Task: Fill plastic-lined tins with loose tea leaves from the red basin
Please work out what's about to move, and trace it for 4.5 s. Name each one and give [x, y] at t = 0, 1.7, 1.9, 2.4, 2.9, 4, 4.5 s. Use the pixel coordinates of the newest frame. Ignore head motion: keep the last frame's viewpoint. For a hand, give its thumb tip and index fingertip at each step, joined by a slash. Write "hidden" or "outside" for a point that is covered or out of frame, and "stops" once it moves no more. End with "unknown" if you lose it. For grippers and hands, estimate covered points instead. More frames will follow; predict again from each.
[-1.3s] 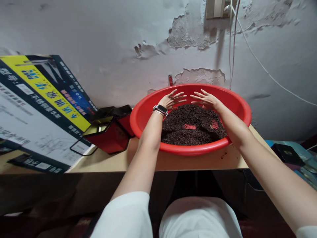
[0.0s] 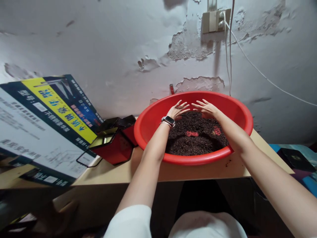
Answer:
red tin with gold interior: [113, 146] [116, 149] [108, 156] [116, 86] [191, 115] [191, 119] [193, 122]
left hand: [182, 116]/[192, 111] [107, 147]/[114, 141] [104, 154]/[108, 152] [127, 109]/[131, 107] [184, 124]/[184, 122] [189, 130]/[186, 130] [189, 129]/[185, 129]
right hand: [203, 113]/[194, 110] [111, 141]/[108, 142] [118, 147]/[108, 146] [134, 100]/[136, 99] [193, 123]/[192, 121] [197, 128]/[196, 127] unknown

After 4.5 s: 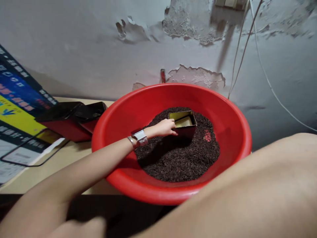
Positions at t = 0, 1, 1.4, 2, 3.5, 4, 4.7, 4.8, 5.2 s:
left hand: [176, 134]/[172, 133] [178, 134]/[174, 132] [178, 135]/[174, 133] [177, 137]/[176, 136] [170, 119]/[170, 114] [172, 115]/[171, 114] [180, 116]/[181, 116] [181, 118]/[182, 120] [179, 121]/[179, 123]

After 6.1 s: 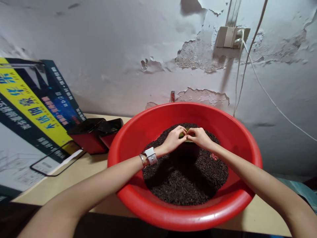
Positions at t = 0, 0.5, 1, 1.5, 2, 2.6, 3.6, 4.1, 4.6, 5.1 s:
flat gold inner lid: hidden hidden hidden hidden hidden [190, 138] [191, 132] [192, 129] [206, 143] [207, 144]
left hand: [186, 136]/[185, 138] [186, 126]/[187, 127] [187, 95]/[185, 93] [189, 97]/[187, 92] [188, 95]/[184, 89] [162, 141]/[163, 142] unknown
right hand: [187, 137]/[185, 137] [184, 149]/[187, 145] [180, 157]/[178, 144] [179, 160]/[177, 146] [178, 156]/[177, 146] [175, 159]/[174, 159] unknown

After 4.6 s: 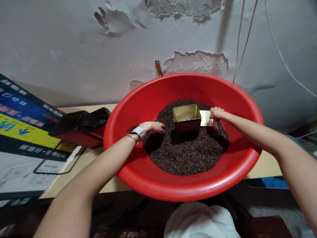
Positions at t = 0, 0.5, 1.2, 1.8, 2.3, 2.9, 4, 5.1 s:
red tin with gold interior: [187, 118] [186, 121] [188, 132] [186, 123] stops
clear plastic liner bag: hidden [183, 116] [185, 131] [184, 108] [187, 108] [183, 97] [184, 100] [184, 107]
left hand: [162, 133]/[165, 133] [175, 112]/[177, 111] [181, 124]/[180, 123] [174, 105]/[173, 102] [176, 112]/[179, 107] [159, 98]/[164, 90] [166, 105]/[167, 102] [176, 110]/[173, 101]
right hand: [210, 115]/[211, 117] [191, 113]/[188, 117] [192, 132]/[193, 134] [195, 99]/[197, 103] [199, 103]/[200, 106] [204, 93]/[199, 87] [200, 99]/[202, 102] [194, 116]/[193, 115]

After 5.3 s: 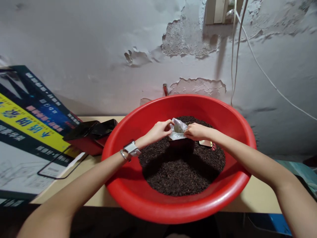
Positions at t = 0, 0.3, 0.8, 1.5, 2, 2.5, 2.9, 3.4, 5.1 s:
clear plastic liner bag: [179, 129] [180, 125] [178, 127] [181, 130] [183, 138] [181, 134] stops
left hand: [172, 130]/[173, 126] [164, 128]/[169, 127] [167, 131]/[166, 119] [166, 135]/[170, 133] [172, 145]/[169, 149] [172, 144]/[172, 147] [169, 146]/[171, 142] [171, 146]/[169, 143] [169, 136]/[170, 135]
right hand: [186, 134]/[187, 137] [192, 123]/[190, 123] [194, 126]/[191, 123] [196, 132]/[191, 128] [198, 140]/[198, 138] [198, 142]/[191, 135] [197, 140]/[191, 131] [196, 141]/[191, 131] [191, 134]/[193, 136]

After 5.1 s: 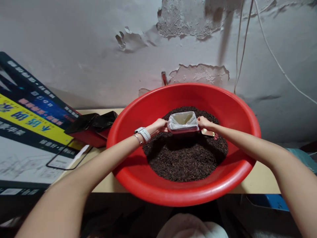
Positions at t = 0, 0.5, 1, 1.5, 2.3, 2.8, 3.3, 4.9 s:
clear plastic liner bag: [183, 122] [184, 123] [183, 123] [183, 128] [182, 123] stops
left hand: [171, 126]/[172, 126] [175, 132]/[173, 133] [180, 125]/[178, 118] [176, 116]/[175, 117] [165, 112]/[163, 112] [162, 110]/[163, 109] [164, 110]/[164, 109] [166, 113]/[165, 111]
right hand: [193, 124]/[195, 126] [197, 119]/[195, 118] unknown

